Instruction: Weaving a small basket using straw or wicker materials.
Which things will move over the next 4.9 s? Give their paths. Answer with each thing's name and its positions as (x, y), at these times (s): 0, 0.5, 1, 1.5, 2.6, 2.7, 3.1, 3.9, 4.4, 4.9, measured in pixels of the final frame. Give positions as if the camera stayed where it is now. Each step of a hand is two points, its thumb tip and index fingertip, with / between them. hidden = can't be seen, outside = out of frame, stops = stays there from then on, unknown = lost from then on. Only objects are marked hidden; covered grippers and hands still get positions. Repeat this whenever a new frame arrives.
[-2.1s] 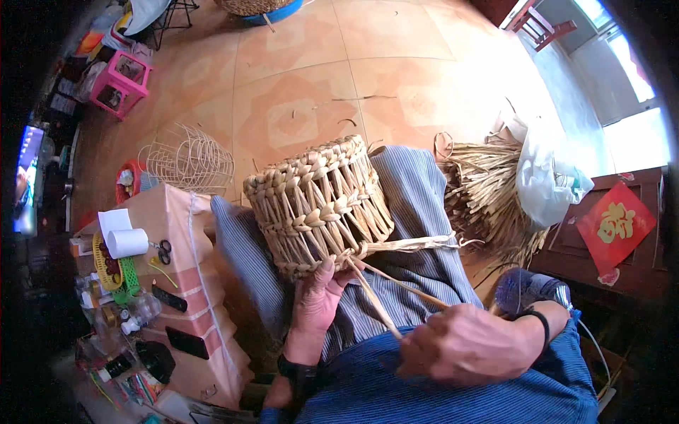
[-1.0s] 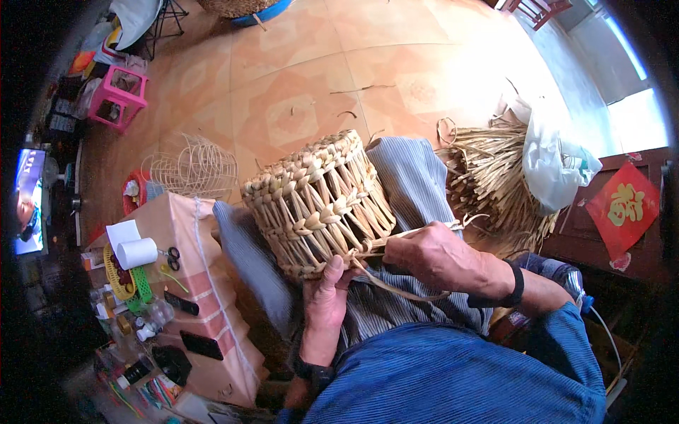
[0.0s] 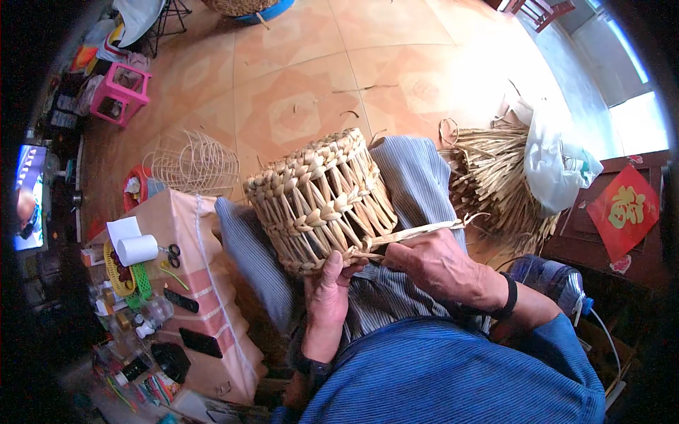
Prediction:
left hand: (333, 254)/(331, 234) (340, 252)/(340, 233) (335, 250)/(330, 236) (340, 246)/(339, 239) (351, 257)/(331, 231) (351, 255)/(331, 231) (340, 258)/(332, 238) (340, 247)/(332, 226) (362, 248)/(348, 231) (381, 242)/(376, 222)
right hand: (400, 268)/(400, 259) (382, 276)/(395, 261) (389, 283)/(392, 276) (399, 280)/(406, 273) (393, 216)/(395, 252) (402, 211)/(401, 248) (522, 163)/(501, 188) (386, 254)/(393, 246) (381, 231)/(389, 222) (371, 234)/(370, 212)

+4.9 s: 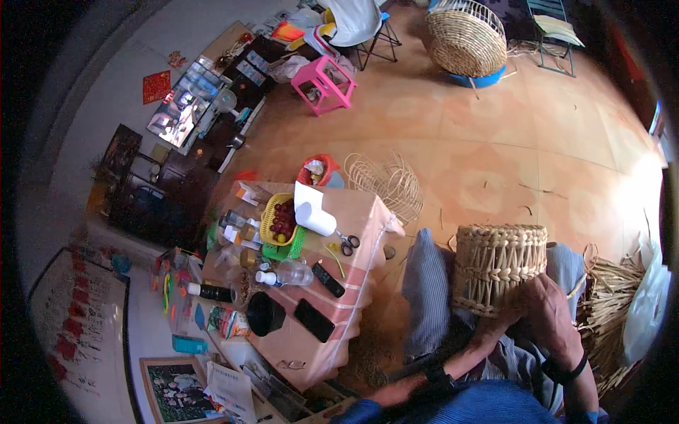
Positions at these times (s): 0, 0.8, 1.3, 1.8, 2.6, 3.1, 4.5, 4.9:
small woven straw basket: (500, 268) (501, 270) (500, 270) (503, 269) (483, 268) (503, 266) stops
left hand: (512, 323)/(515, 306) (513, 312)/(514, 293) (511, 310)/(513, 294) (508, 308)/(509, 289) (476, 316)/(481, 302) (496, 326)/(490, 288) (506, 319)/(508, 296) (489, 311)/(495, 299)
right hand: (523, 307)/(530, 291) (538, 299)/(543, 293) (541, 299)/(543, 294) (541, 302)/(547, 298) (545, 320)/(548, 314) (525, 315)/(529, 297) (526, 328)/(524, 304) (505, 318)/(513, 315)

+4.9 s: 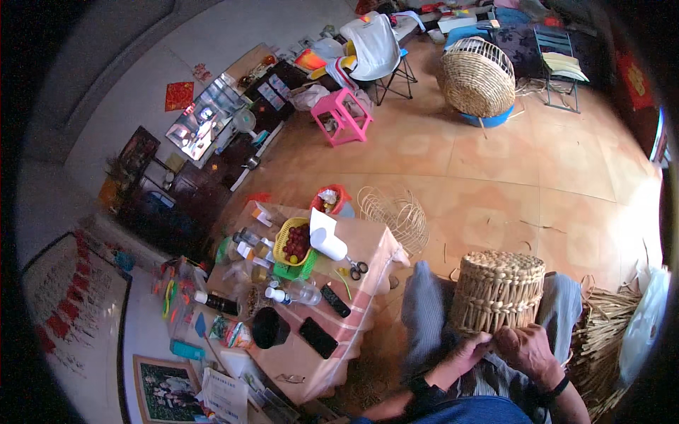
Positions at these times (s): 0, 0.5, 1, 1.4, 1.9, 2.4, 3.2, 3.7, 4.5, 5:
left hand: (485, 336)/(492, 326) (494, 334)/(496, 324) (494, 336)/(497, 327) (495, 336)/(498, 326) (493, 334)/(495, 325) (493, 334)/(492, 325) (474, 346)/(483, 323) (473, 349)/(477, 325) (470, 350)/(476, 332) (491, 345)/(496, 329)
right hand: (500, 342)/(507, 339) (501, 335)/(509, 340) (497, 339)/(509, 335) (500, 342)/(508, 334) (506, 388)/(509, 380) (576, 361)/(582, 354) (514, 354)/(524, 339) (519, 344)/(526, 332) (495, 360)/(505, 355) (510, 344)/(519, 340)

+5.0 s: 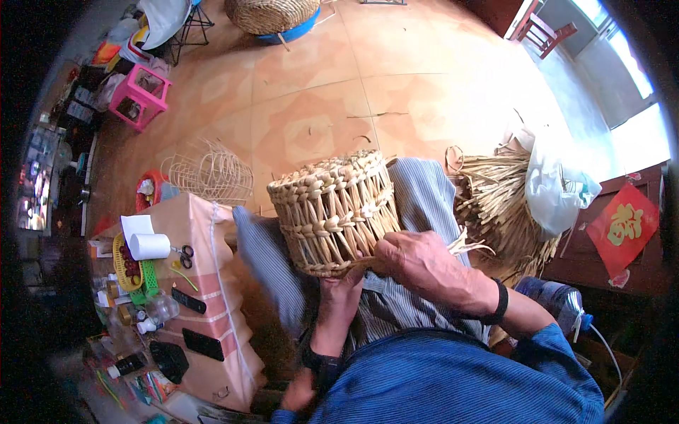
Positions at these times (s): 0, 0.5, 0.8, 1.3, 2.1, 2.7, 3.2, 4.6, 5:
small woven straw basket: (334, 214) (343, 209) (342, 206) (345, 204) (347, 205) (350, 204) (348, 205) (350, 203) (353, 203)
left hand: (364, 267)/(358, 248) (371, 264)/(373, 244) (371, 247)/(369, 231) (379, 245)/(371, 224) (389, 255)/(386, 236) (381, 251)/(380, 234) (371, 244)/(368, 228) (381, 259)/(387, 257) (376, 254)/(376, 246)
right hand: (383, 264)/(390, 255) (387, 239)/(371, 223) (380, 247)/(378, 230) (383, 240)/(378, 231) (375, 239)/(383, 231) (392, 238)/(394, 234) (394, 239)/(394, 233) (389, 239)/(386, 235) (377, 278)/(381, 273)

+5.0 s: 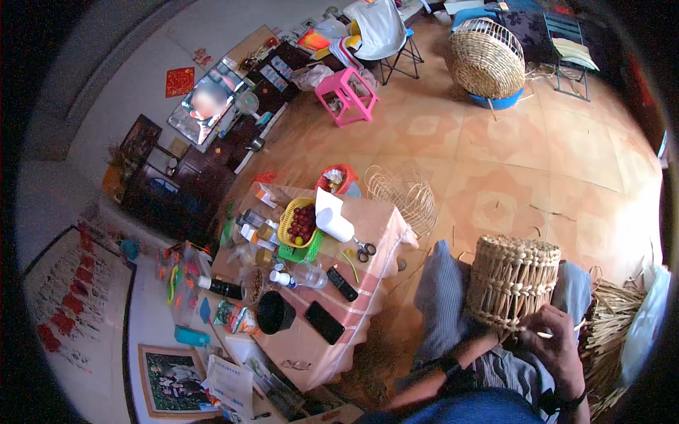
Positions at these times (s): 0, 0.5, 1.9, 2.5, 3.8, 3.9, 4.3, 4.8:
left hand: (506, 332)/(510, 326) (505, 331)/(511, 316) (508, 324)/(515, 313) (506, 329)/(515, 319) (511, 321)/(505, 301) (511, 323)/(507, 305) (514, 321)/(515, 311) (514, 322)/(523, 319)

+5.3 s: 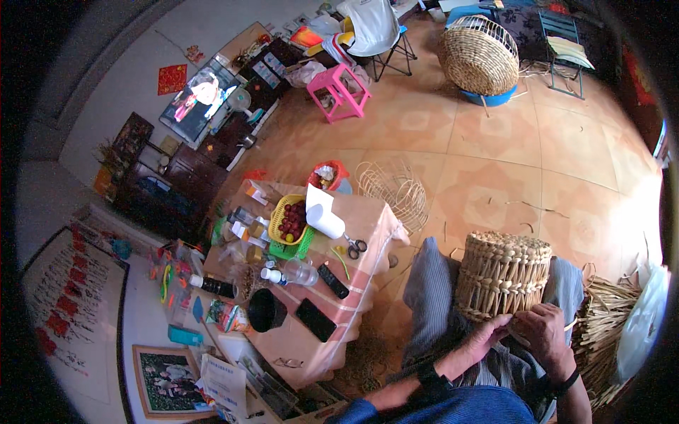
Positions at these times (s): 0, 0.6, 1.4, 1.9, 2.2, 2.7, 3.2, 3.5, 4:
left hand: (505, 316)/(512, 315) (504, 337)/(506, 332) (494, 317)/(500, 316) (493, 321)/(498, 319) (482, 315)/(485, 314) (477, 325)/(483, 309) (485, 320)/(487, 299) (478, 313)/(488, 308) (500, 329)/(503, 313)
right hand: (514, 331)/(521, 320) (514, 341)/(516, 333) (518, 345)/(523, 343) (519, 393)/(531, 388) (576, 348)/(577, 349) (604, 350)/(609, 356) (508, 349)/(513, 335) (495, 349)/(503, 340) (516, 320)/(516, 309)

